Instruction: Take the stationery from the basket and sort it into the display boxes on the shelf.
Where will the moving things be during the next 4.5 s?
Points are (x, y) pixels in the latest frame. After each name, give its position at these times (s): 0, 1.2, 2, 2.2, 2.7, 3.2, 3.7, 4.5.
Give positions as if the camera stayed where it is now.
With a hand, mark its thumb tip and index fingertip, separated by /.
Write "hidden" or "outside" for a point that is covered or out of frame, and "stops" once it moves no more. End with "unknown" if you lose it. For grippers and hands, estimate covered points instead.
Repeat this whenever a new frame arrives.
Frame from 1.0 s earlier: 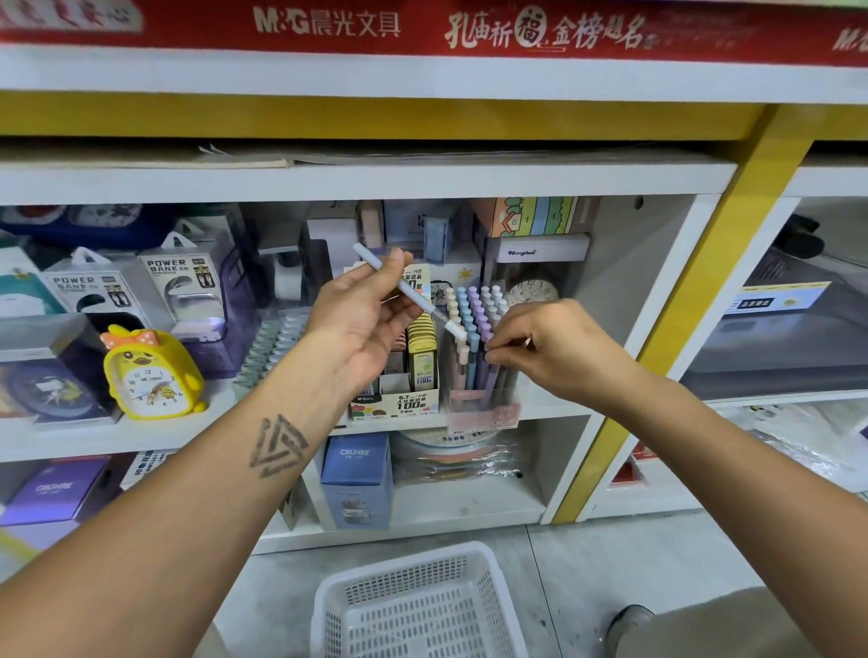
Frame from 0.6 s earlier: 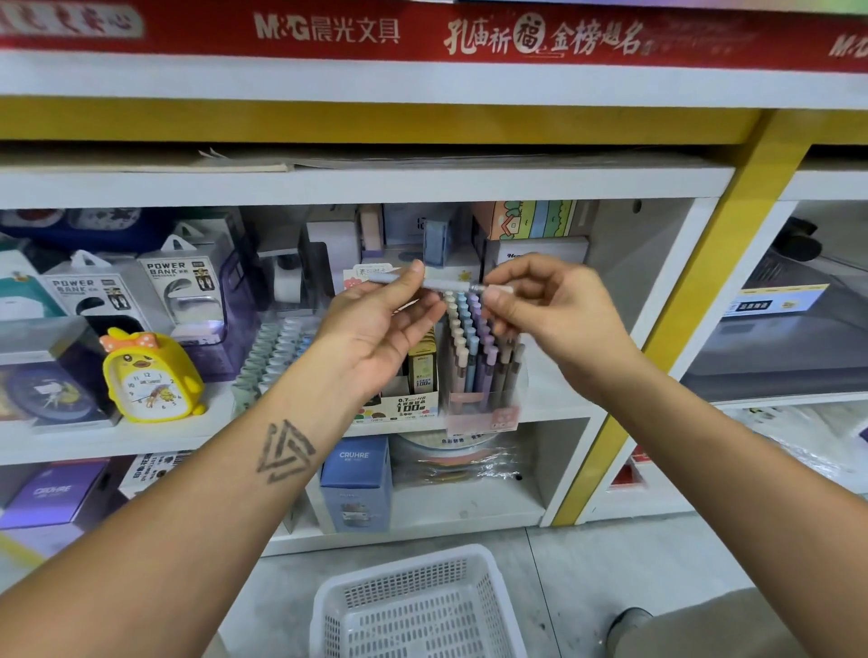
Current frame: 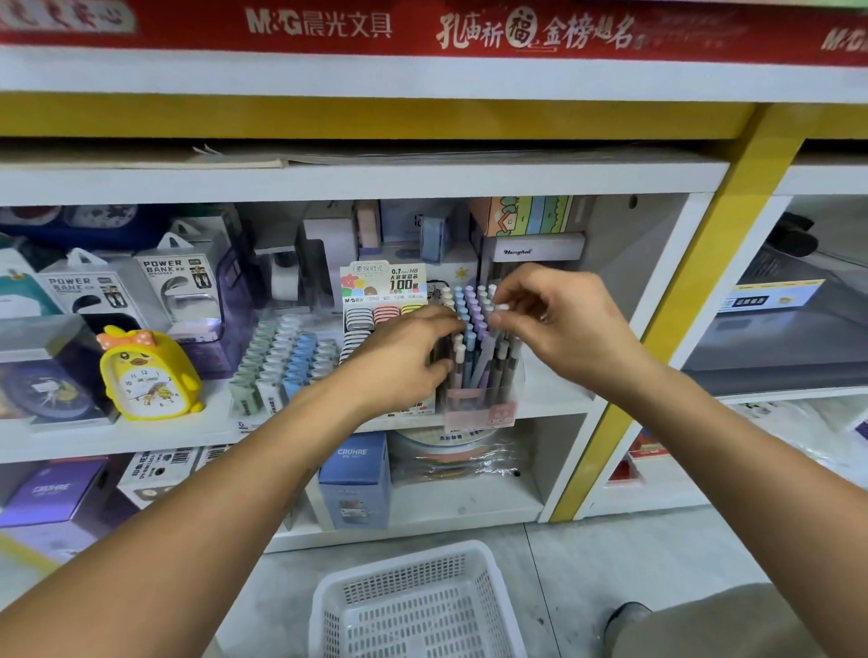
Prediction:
left hand: (450, 355)/(469, 315) (433, 364)/(450, 303) (397, 383)/(394, 292) (355, 372)/(359, 301) (353, 353)/(355, 329) (350, 357)/(357, 325) (350, 356)/(355, 326) (350, 349)/(353, 319)
right hand: (491, 320)/(496, 309) (472, 397)/(464, 304) (423, 370)/(440, 292) (418, 331)/(423, 320) (381, 339)/(388, 334) (382, 341)/(385, 338) (389, 325)/(388, 321) (388, 336)/(371, 308)

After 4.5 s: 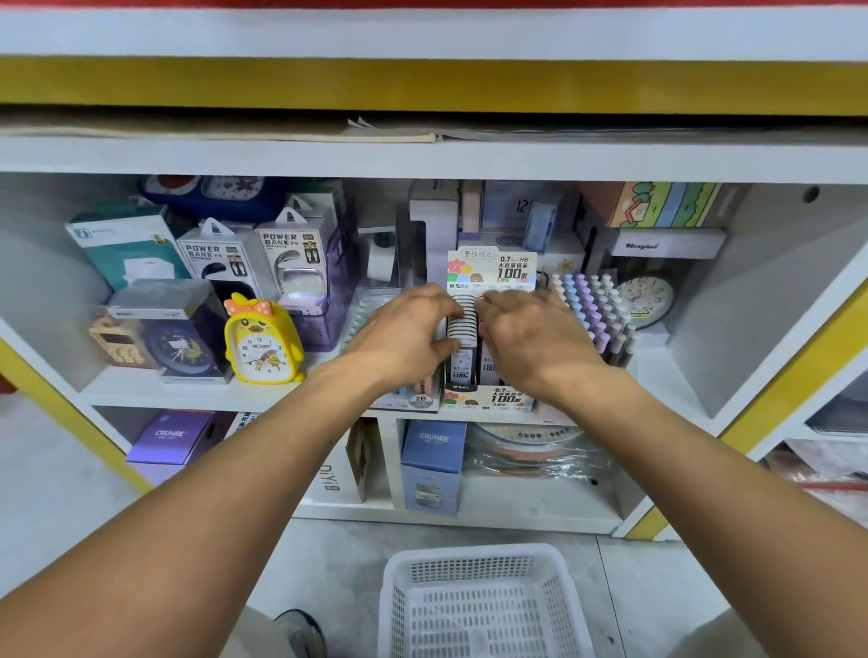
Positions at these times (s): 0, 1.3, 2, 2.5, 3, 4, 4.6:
left hand: (458, 337)/(461, 306) (415, 345)/(407, 317) (418, 342)/(409, 309) (420, 327)/(410, 295) (452, 355)/(462, 342) (457, 332)/(457, 327) (488, 308)/(484, 269)
right hand: (496, 328)/(479, 297) (452, 337)/(446, 320) (424, 334)/(441, 290) (466, 279)/(480, 248) (484, 347)/(472, 334) (469, 343)/(481, 332) (505, 308)/(507, 264)

